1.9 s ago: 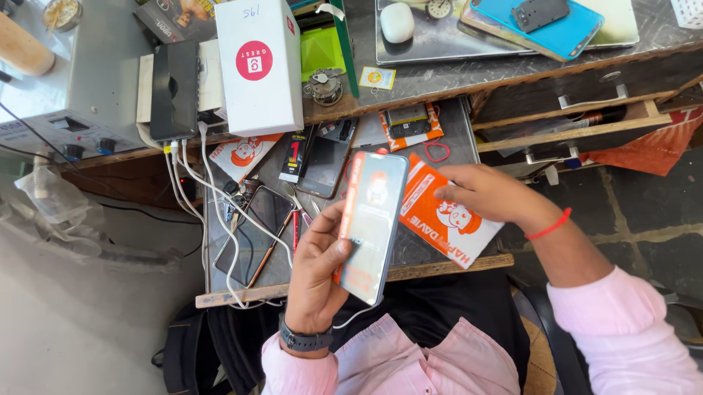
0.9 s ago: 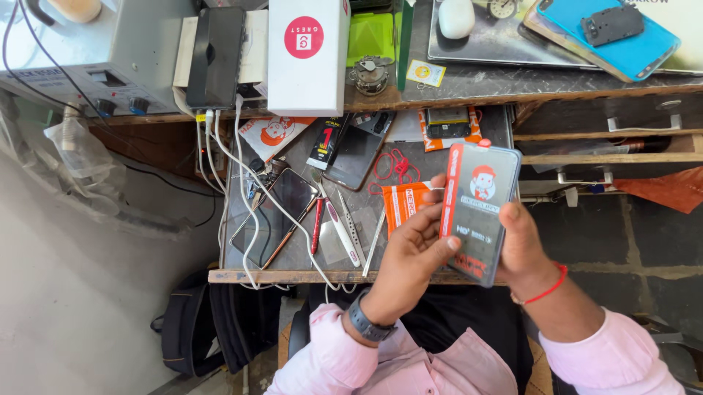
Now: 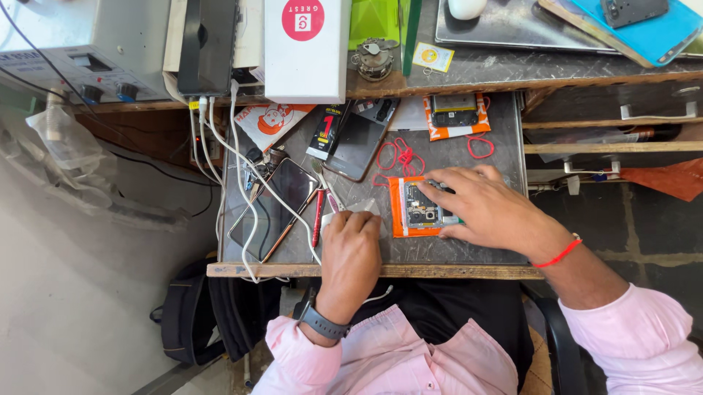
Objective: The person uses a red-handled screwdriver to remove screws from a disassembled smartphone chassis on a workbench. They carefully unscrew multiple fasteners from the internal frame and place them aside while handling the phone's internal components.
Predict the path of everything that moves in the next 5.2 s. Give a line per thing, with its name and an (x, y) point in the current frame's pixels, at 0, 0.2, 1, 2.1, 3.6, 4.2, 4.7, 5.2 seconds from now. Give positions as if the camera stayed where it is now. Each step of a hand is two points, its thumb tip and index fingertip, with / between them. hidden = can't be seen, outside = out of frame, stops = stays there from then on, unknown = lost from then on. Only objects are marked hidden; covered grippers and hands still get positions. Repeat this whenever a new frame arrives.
smartphone chassis with printed screen film: (450, 205) (456, 215) (456, 233) (450, 231) stops
orange and white packet: (439, 207) (445, 217) (448, 235) (443, 233) stops
gray phone back cover in case: (361, 139) (361, 139) (386, 138) (438, 177) stops
red-handled screwdriver: (319, 215) (319, 215) (319, 215) hidden (368, 111) (363, 142) (380, 149) (385, 152)
left hand: (370, 236)/(377, 218) (364, 229)/(369, 216) (367, 186)/(369, 182) (336, 182)/(340, 172) (376, 120)/(377, 98) (384, 138)/(383, 134) (395, 151)/(383, 138) (399, 154)/(388, 144)
right hand: (444, 240)/(420, 186) (451, 252)/(424, 196) (455, 201)/(454, 181) (461, 199)/(462, 185) (462, 199)/(463, 186) (463, 199)/(465, 186) (463, 199)/(465, 186) (460, 204)/(462, 193)

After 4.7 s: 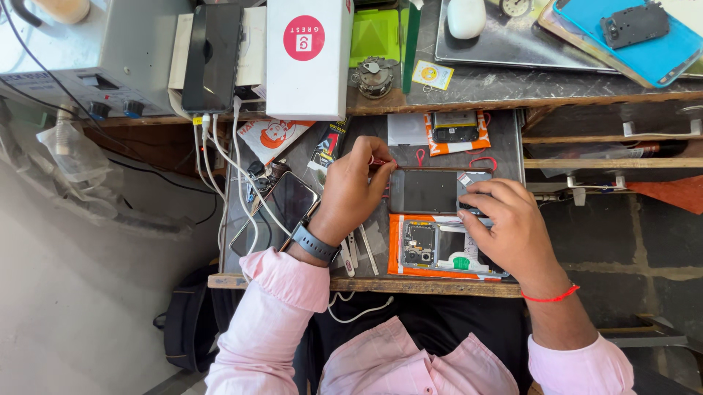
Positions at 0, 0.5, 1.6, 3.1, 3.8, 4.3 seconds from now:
red-handled screwdriver: (378, 162) (383, 165) (385, 164) (408, 180) (408, 187) (408, 188)
left hand: (393, 164)/(381, 152) (397, 168)/(386, 158) (398, 167)/(387, 157) (407, 184)/(397, 166) (408, 192)/(395, 177) (409, 194)/(397, 182)
right hand: (461, 214)/(463, 201) (458, 218)/(460, 208) (459, 221)/(460, 209) (451, 210)/(449, 196) (453, 205)/(457, 199) (453, 205)/(459, 200)

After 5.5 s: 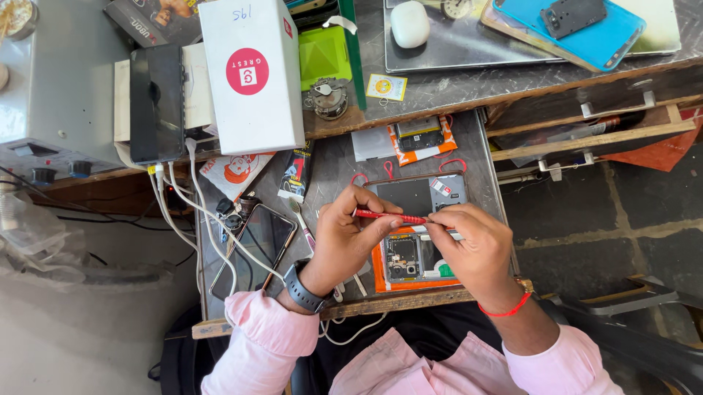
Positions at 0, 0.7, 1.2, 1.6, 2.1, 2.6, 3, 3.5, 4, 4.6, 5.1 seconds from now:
red-handled screwdriver: (391, 216) (361, 222) (376, 225) (384, 232) (394, 243) hidden hidden hidden hidden (372, 265) (387, 277)
left hand: (396, 217)/(377, 212) (379, 225)/(365, 214) (388, 228)/(376, 219) (399, 253)/(408, 220) (396, 246)/(413, 201) (399, 242)/(417, 203) (392, 243)/(417, 203) (387, 246)/(419, 202) (391, 238)/(414, 196) (383, 266)/(351, 237) (397, 273)/(383, 262)
right hand: (429, 221)/(435, 216) (424, 246)/(425, 240) (418, 250)/(421, 242) (416, 252)/(420, 245) (417, 256)/(422, 250) (416, 255)/(422, 249) (417, 255)/(422, 250) (415, 252)/(421, 246) (418, 249)/(421, 243) (418, 248)/(421, 239) (416, 251)/(422, 245)

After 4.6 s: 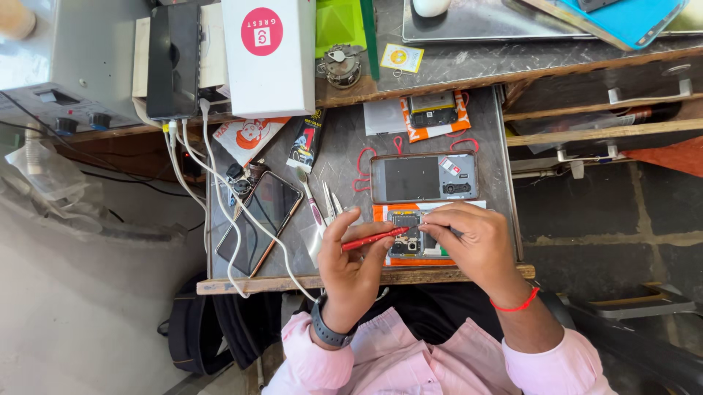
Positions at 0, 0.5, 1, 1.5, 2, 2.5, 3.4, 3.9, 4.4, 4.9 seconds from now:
red-handled screwdriver: (375, 238) (388, 248) (398, 249) (390, 234) (379, 234) (376, 231) (399, 245) (400, 238) (391, 249) (403, 220)
left hand: (386, 241)/(356, 209) (399, 247)/(384, 232) (406, 246)/(393, 234) (410, 233)/(389, 202) (395, 234)/(371, 207) (389, 235)/(364, 202) (405, 246)/(394, 227) (411, 239)/(396, 216) (403, 255)/(380, 218) (411, 223)/(407, 196)
right hand: (423, 226)/(427, 217) (420, 228)/(426, 222) (422, 228)/(426, 222) (423, 230)/(426, 223) (422, 229)/(428, 222) (425, 232)/(433, 227) (424, 230)/(429, 223) (426, 230)/(429, 223) (422, 223)/(429, 218) (440, 207)/(441, 199)

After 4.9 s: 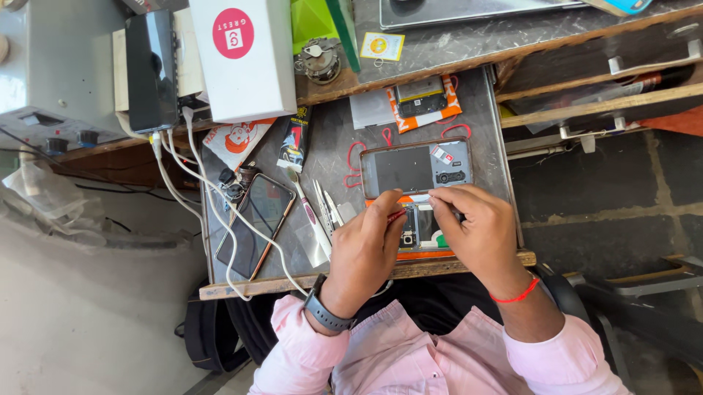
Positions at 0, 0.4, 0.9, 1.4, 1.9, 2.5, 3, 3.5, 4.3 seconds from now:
left hand: (404, 217)/(397, 191) (410, 216)/(407, 184) (418, 208)/(435, 167) (410, 214)/(437, 172) (410, 213)/(439, 167) (420, 220)/(436, 161) (402, 210)/(388, 164) (397, 219)/(371, 185) (399, 221)/(370, 189)

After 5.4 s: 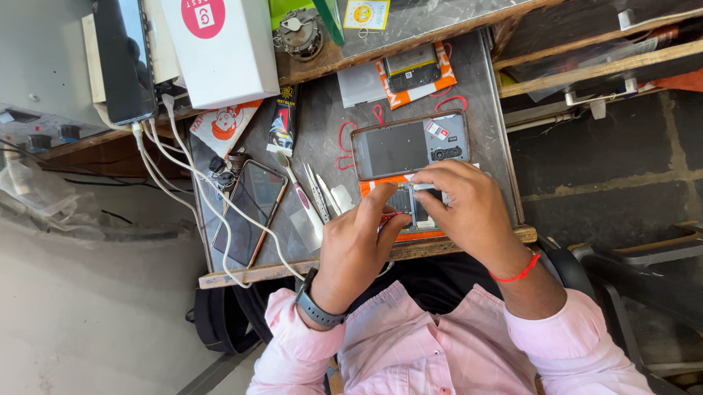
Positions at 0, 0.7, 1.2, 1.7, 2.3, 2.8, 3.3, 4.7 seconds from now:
red-handled screwdriver: (388, 217) (394, 220) (384, 225) (381, 230) (381, 231) (381, 233) (380, 231) hidden
left hand: (407, 218)/(393, 188) (410, 221)/(399, 192) (397, 226)/(383, 205) (394, 229)/(378, 216) (393, 230)/(378, 218) (393, 230)/(378, 219) (394, 230)/(378, 219) (411, 225)/(434, 188)

